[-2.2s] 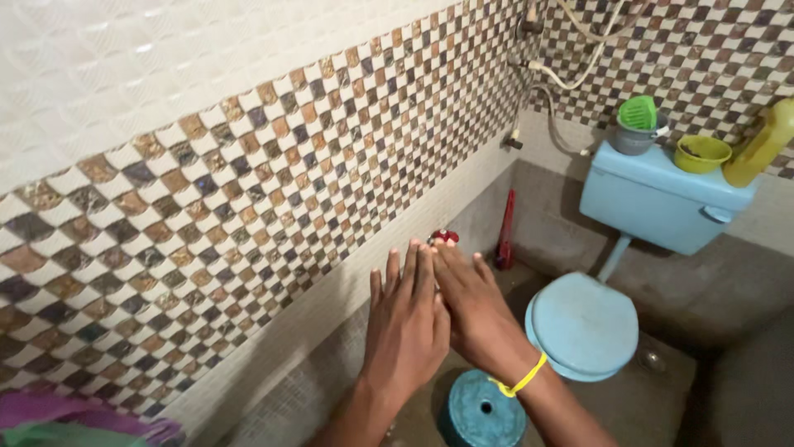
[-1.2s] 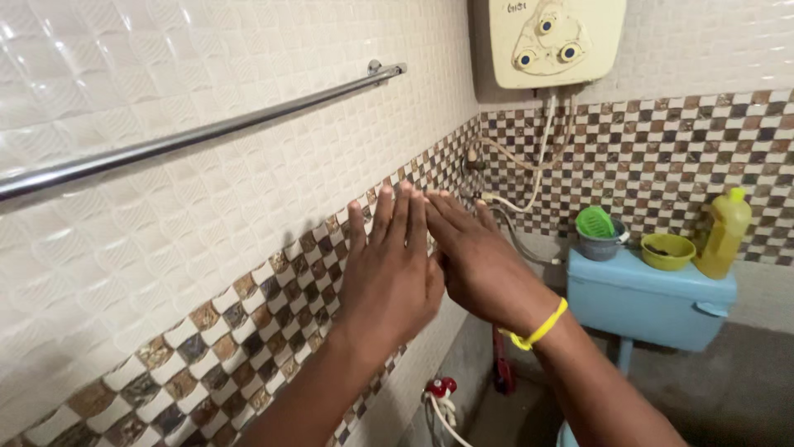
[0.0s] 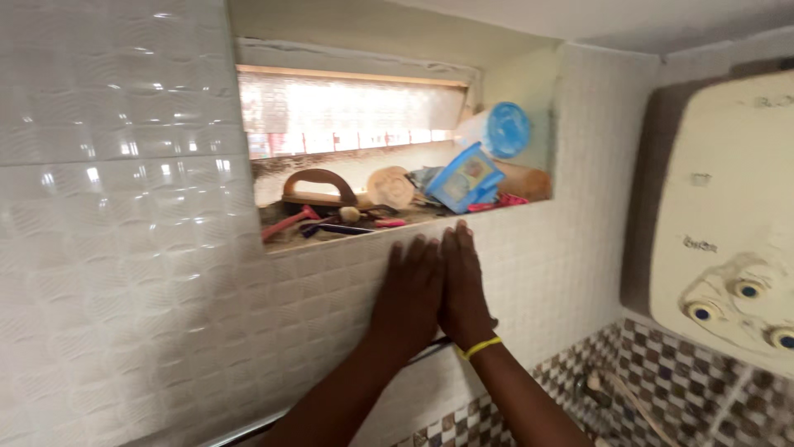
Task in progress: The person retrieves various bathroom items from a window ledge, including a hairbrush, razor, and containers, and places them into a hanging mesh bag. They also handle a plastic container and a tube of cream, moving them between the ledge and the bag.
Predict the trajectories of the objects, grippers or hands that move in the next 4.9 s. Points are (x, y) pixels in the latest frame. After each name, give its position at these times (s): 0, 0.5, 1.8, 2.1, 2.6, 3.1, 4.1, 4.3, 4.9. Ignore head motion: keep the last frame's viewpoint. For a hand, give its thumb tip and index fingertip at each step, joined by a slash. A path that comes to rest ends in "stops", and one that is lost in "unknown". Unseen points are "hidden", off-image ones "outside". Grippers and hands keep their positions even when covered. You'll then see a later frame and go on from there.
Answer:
pink disposable razor: (292, 222) (292, 222) (306, 175) (306, 179) (319, 182) (318, 181) (326, 180) stops
small beige shaving brush: (349, 215) (349, 215) (349, 215) (345, 207) (339, 208) (338, 210) (346, 194) (334, 190) hidden
left hand: (434, 291)/(440, 253) (348, 199)/(356, 182) (290, 188)/(290, 172) (294, 187)/(286, 173) (305, 190)/(297, 179) (306, 191)/(295, 177) (312, 199)/(307, 186) (315, 193)/(309, 185) (309, 198)/(302, 186)
right hand: (437, 271)/(452, 232) (405, 256)/(415, 221) (354, 186)/(345, 191) (342, 196)/(343, 200) (340, 205)/(343, 208) (332, 213)/(337, 210) (358, 184)/(357, 186) (341, 185)/(341, 190) (335, 211)/(338, 212)

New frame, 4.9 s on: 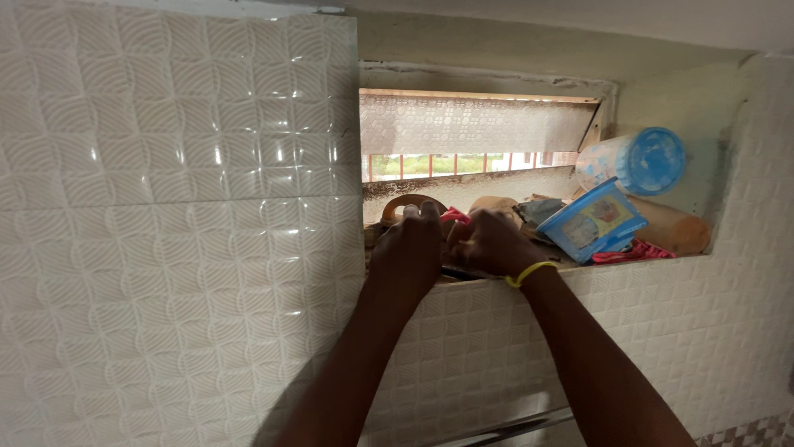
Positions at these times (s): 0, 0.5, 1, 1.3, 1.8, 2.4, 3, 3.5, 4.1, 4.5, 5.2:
wooden scrub brush with arched handle: (413, 204) (413, 204) (413, 204) (413, 204) (413, 204) (413, 204) (450, 208) (453, 201) (453, 198) (459, 196) (466, 200)
pink disposable razor: (450, 217) (447, 218) (448, 210) (449, 210) (454, 210) (448, 208) (433, 201) stops
black hair dye brush: hidden (466, 235) (476, 206) (490, 207) (484, 207) (457, 184) (439, 176) stops
left hand: (430, 235)/(423, 220) (423, 237)/(420, 219) (435, 225)/(423, 214) (432, 226)/(423, 214) (449, 222)/(430, 210) (435, 229)/(424, 213) (427, 238)/(412, 208) (419, 226)/(411, 212) (415, 232)/(409, 212) stops
right hand: (454, 246)/(457, 247) (463, 229)/(462, 227) (493, 200)/(489, 203) (509, 195)/(506, 198) (505, 197)/(504, 204) (476, 215)/(471, 200) (467, 204)/(465, 188) (476, 195)/(476, 180) (481, 191)/(483, 180) (488, 190)/(489, 184) (498, 191)/(500, 188)

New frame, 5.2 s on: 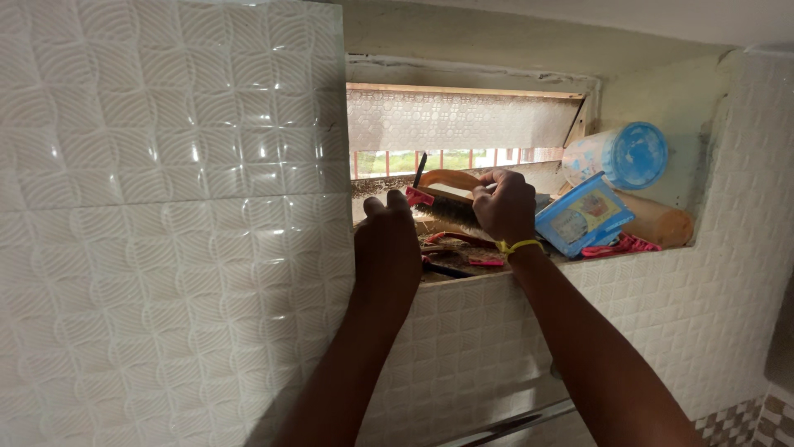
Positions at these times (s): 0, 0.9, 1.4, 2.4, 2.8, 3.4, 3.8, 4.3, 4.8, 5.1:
wooden scrub brush with arched handle: (448, 199) (551, 269) outside outside outside outside outside outside hidden hidden
pink disposable razor: (416, 199) (469, 241) outside outside outside outside outside outside outside outside
black hair dye brush: (419, 171) (479, 202) outside outside hidden hidden hidden outside outside outside
left hand: (399, 229)/(391, 207) (471, 257)/(450, 254) outside outside outside outside outside outside outside outside
right hand: (479, 186)/(481, 183) (584, 290)/(561, 293) outside outside outside outside outside outside outside outside

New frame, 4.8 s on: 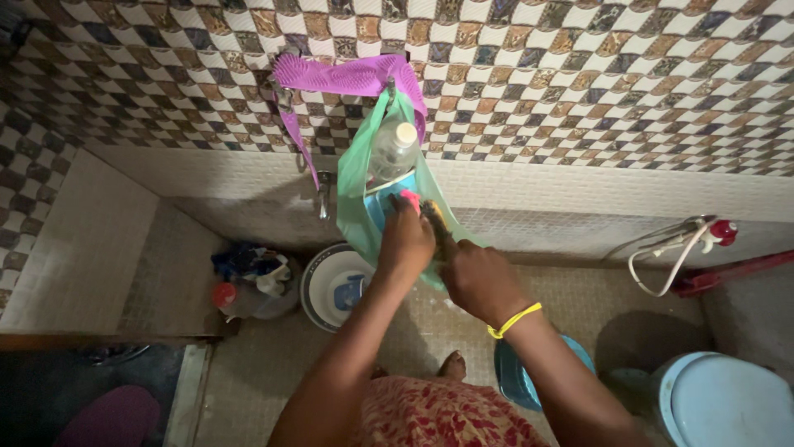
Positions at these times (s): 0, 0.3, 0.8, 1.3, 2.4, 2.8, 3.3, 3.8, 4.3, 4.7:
wooden scrub brush with arched handle: (438, 230) (437, 220) (433, 220) (431, 219) (424, 215) (424, 215) (424, 215) (424, 215) (417, 206) (429, 209)
pink disposable razor: (411, 201) (410, 195) (405, 191) hidden (417, 187) (431, 193) (442, 198) (406, 186) (396, 182) (396, 182)
left hand: (423, 219)/(413, 206) (422, 214)/(403, 191) (416, 220)/(423, 205) (406, 217)/(401, 196) (405, 201)/(403, 205) (418, 202)/(420, 200) (406, 199)/(403, 188) (378, 202)/(380, 190) (396, 204)/(398, 191) (421, 213)/(421, 212)
right hand: (445, 271)/(444, 239) (463, 268)/(444, 254) (458, 268)/(429, 251) (442, 273)/(430, 249) (429, 210)/(437, 188) (430, 209)/(434, 188) (456, 189)/(462, 180) (417, 196)/(413, 172) (424, 222)/(423, 199) (438, 231)/(428, 202)

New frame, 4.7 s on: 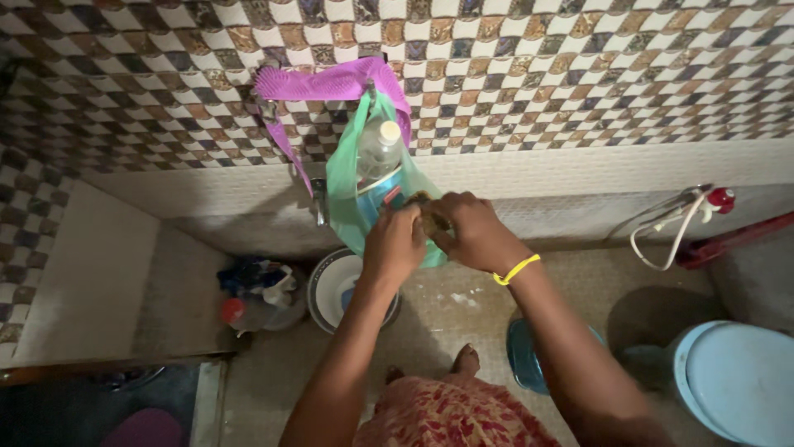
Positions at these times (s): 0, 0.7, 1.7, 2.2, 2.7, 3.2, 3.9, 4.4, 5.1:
wooden scrub brush with arched handle: (428, 215) (406, 200) hidden hidden hidden hidden hidden hidden hidden
left hand: (419, 220)/(420, 219) (471, 199)/(470, 183) (768, 397)/outside outside outside unknown
right hand: (438, 237)/(425, 209) (490, 223)/(481, 176) (785, 420)/outside outside outside unknown

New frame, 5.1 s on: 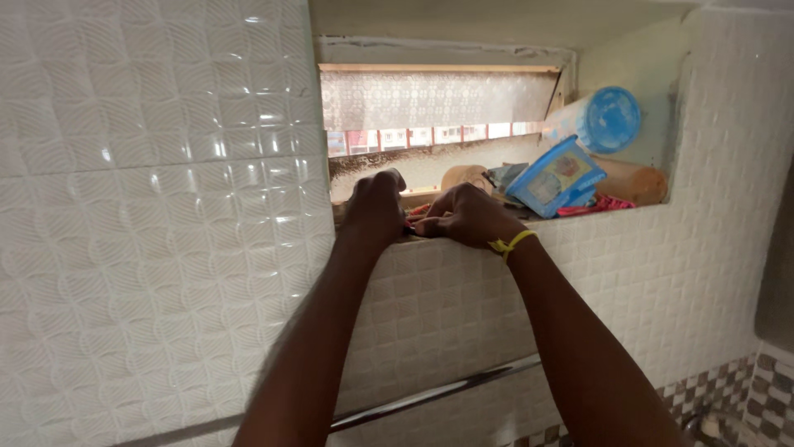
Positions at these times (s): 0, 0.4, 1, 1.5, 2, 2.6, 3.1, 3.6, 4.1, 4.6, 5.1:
black razor: (411, 231) (420, 211) (437, 178) (394, 166) (376, 151) (375, 156) (382, 155) (374, 143) (425, 160) (422, 169) (457, 161)
gray toothbrush: hidden hidden hidden hidden (421, 228) (410, 190) (367, 143) (366, 128) (436, 155) (432, 174) (465, 164)
small pink plastic piece: (427, 226) (427, 226) (427, 226) (427, 226) (427, 226) (427, 226) (427, 226) (427, 226) (426, 226) (444, 210) (467, 197)
left hand: (393, 199)/(399, 187) (396, 209)/(393, 190) (412, 206)/(397, 198) (412, 166)/(405, 180) (386, 166)/(382, 172) (383, 176)/(382, 180) (395, 170)/(393, 172) (375, 164)/(368, 141) (420, 185)/(414, 184) (423, 193)/(414, 199) (463, 196)/(445, 205)
right hand: (420, 232)/(430, 229) (436, 211)/(445, 224) (457, 186)/(452, 193) (420, 196)/(418, 198) (426, 219)/(421, 220) (429, 189)/(430, 198) (414, 209)/(409, 207) (411, 224)/(402, 218) (440, 236)/(436, 231) (454, 209)/(446, 198) (459, 189)/(461, 175)

